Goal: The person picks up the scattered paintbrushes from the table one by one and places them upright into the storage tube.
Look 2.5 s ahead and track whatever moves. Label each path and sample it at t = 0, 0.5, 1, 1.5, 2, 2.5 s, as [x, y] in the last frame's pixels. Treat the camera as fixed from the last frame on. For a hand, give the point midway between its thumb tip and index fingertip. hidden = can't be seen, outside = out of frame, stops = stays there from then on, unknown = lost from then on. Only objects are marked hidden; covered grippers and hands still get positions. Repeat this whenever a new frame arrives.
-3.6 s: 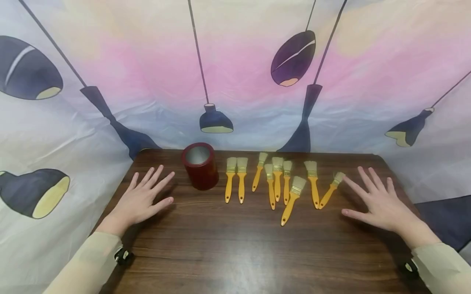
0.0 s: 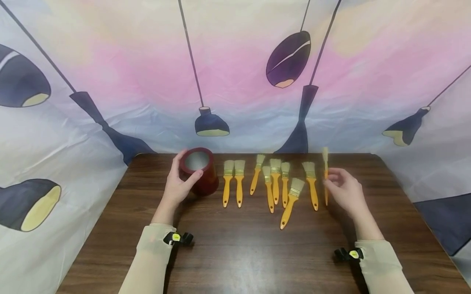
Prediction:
narrow yellow-handled paintbrush: [326, 176] [281, 142] [232, 129] [208, 151] [207, 161] [209, 161]
right hand: [322, 174] [273, 144] [222, 131] [202, 151] [202, 156] [221, 149]

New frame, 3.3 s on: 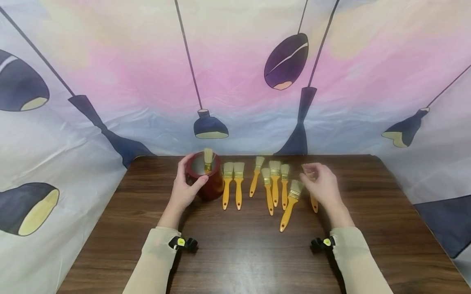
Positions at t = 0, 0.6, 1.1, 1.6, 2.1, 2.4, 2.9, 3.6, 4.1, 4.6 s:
wide yellow-handled paintbrush: [313, 192] [313, 192] [316, 187] [316, 183] [315, 175] [314, 172] [302, 158] [235, 128] [205, 151] [196, 162]
right hand: [298, 171] [306, 183] [309, 185] [310, 181] [310, 173] [308, 170] [291, 159] [227, 127] [198, 150] [194, 161]

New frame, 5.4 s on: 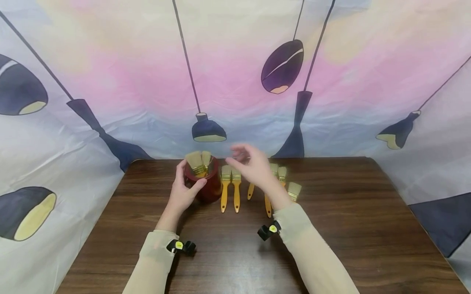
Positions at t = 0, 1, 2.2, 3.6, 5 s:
wide yellow-handled paintbrush: [293, 194] [293, 194] [304, 199] [311, 187] [259, 150]
right hand: [223, 154] [286, 191] [298, 195] [305, 188] [251, 154]

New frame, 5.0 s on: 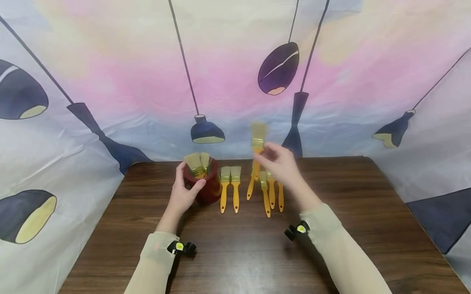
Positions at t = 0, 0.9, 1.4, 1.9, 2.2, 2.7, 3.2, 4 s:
wide yellow-handled paintbrush: [257, 151] [207, 150] [206, 165] stops
right hand: [249, 155] [200, 154] [199, 157] [199, 156] [207, 156] [246, 155] [273, 168] [278, 182]

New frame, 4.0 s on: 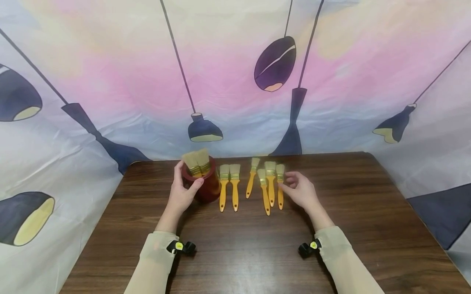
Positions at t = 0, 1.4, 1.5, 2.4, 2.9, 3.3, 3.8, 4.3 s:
narrow yellow-handled paintbrush: [280, 185] [290, 182] [289, 182] [292, 173] [291, 170] [283, 169] [255, 150] [217, 138]
right hand: [277, 179] [284, 184] [285, 183] [286, 172] [284, 169] [277, 168] [249, 149] [210, 136]

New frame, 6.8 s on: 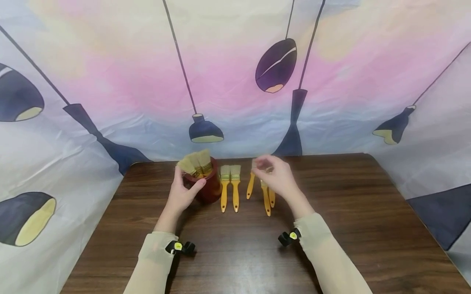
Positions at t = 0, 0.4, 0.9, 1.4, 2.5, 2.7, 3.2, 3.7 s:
wide yellow-handled paintbrush: [272, 193] [272, 193] [272, 193] [279, 183] [285, 182] [285, 179] [288, 173] [291, 169]
right hand: [247, 166] [264, 174] [268, 177] [269, 181] [274, 179] [274, 178] [275, 173] [277, 168]

